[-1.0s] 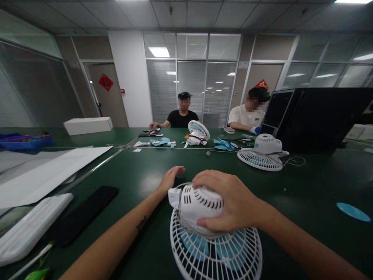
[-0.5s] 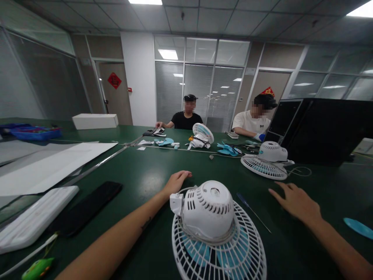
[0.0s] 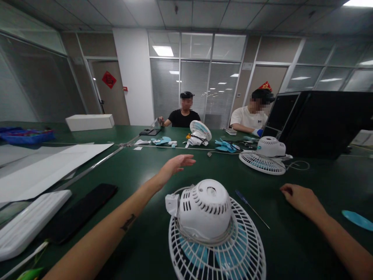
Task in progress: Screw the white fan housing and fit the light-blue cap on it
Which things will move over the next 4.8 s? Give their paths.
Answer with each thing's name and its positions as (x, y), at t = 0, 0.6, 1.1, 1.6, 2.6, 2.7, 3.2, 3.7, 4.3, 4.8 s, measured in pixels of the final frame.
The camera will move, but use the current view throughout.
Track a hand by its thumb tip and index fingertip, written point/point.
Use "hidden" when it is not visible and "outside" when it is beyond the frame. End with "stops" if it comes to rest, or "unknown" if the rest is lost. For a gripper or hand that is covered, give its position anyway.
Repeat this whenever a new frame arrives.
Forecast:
white fan with light-blue blades: (212, 229) (207, 207) stops
left hand: (187, 159)/(195, 159) (207, 198)/(206, 164) (212, 194)/(207, 165) (213, 195)/(207, 165) (214, 196)/(211, 168) (215, 195)/(211, 168) (215, 197)/(208, 165) (210, 193)/(208, 167) (215, 197)/(209, 167) (214, 196)/(208, 166)
right hand: (285, 190)/(280, 192) (286, 189)/(281, 190) (280, 184)/(277, 183) (243, 160)/(243, 161) (196, 169)/(194, 173) (196, 169)/(194, 176) (198, 168)/(196, 173) (198, 173)/(195, 175) (200, 176)/(198, 178) (201, 174)/(203, 176)

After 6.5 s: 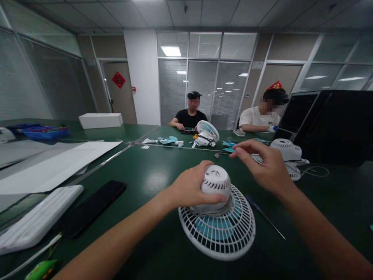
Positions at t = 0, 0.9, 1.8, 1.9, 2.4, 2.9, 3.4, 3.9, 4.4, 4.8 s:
screwdriver with translucent purple handle: (264, 215) (249, 160) (220, 151) (221, 151) (220, 152) stops
left hand: (227, 202)/(217, 167) (226, 203)/(217, 167) (227, 203)/(217, 170) (227, 203)/(217, 170) (226, 202)/(217, 168) (227, 202)/(216, 170) (227, 201)/(217, 169) (228, 202)/(218, 165) (217, 171)/(226, 173) (214, 171)/(220, 179)
right hand: (233, 151)/(231, 155) (252, 150)/(247, 153) (222, 142)/(219, 149) (222, 142)/(219, 149) (219, 143)/(219, 149) (220, 139)/(220, 146) (216, 150)/(216, 151) (211, 149)/(211, 151) (214, 142)/(209, 135) (211, 145)/(212, 147)

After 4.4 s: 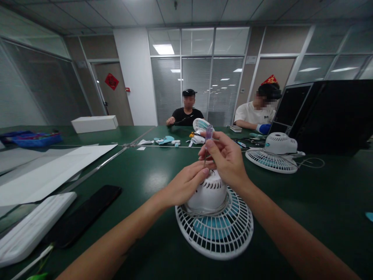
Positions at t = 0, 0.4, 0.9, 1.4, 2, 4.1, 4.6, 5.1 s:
screwdriver with translucent purple handle: (206, 150) (207, 151) (204, 151) (205, 152) (203, 153) (260, 204) stops
light-blue round cap: (369, 217) (369, 217) (369, 217) (369, 217) (369, 217) hidden hidden (233, 162)
left hand: (212, 169)/(222, 170) (209, 169)/(216, 177) (207, 170)/(215, 177) (206, 171)/(210, 181) (205, 170)/(209, 180) (203, 172)/(217, 163) (206, 173)/(219, 164) (209, 169)/(207, 153)
right hand: (206, 140)/(201, 132) (202, 143)/(205, 145) (210, 139)/(205, 139) (200, 144)/(204, 143) (204, 141)/(200, 144) unknown

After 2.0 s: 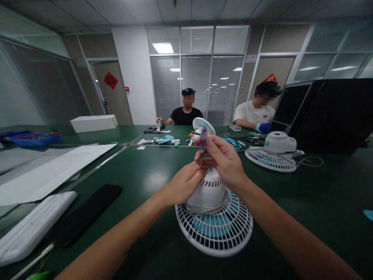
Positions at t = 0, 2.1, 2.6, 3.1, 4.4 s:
screwdriver with translucent purple handle: (202, 151) (259, 202) stops
light-blue round cap: (369, 215) hidden hidden (233, 160) (211, 171)
left hand: (204, 169)/(208, 178) (203, 170)/(216, 162) (205, 172)/(219, 163) (209, 168)/(206, 152) (222, 200)/(207, 151)

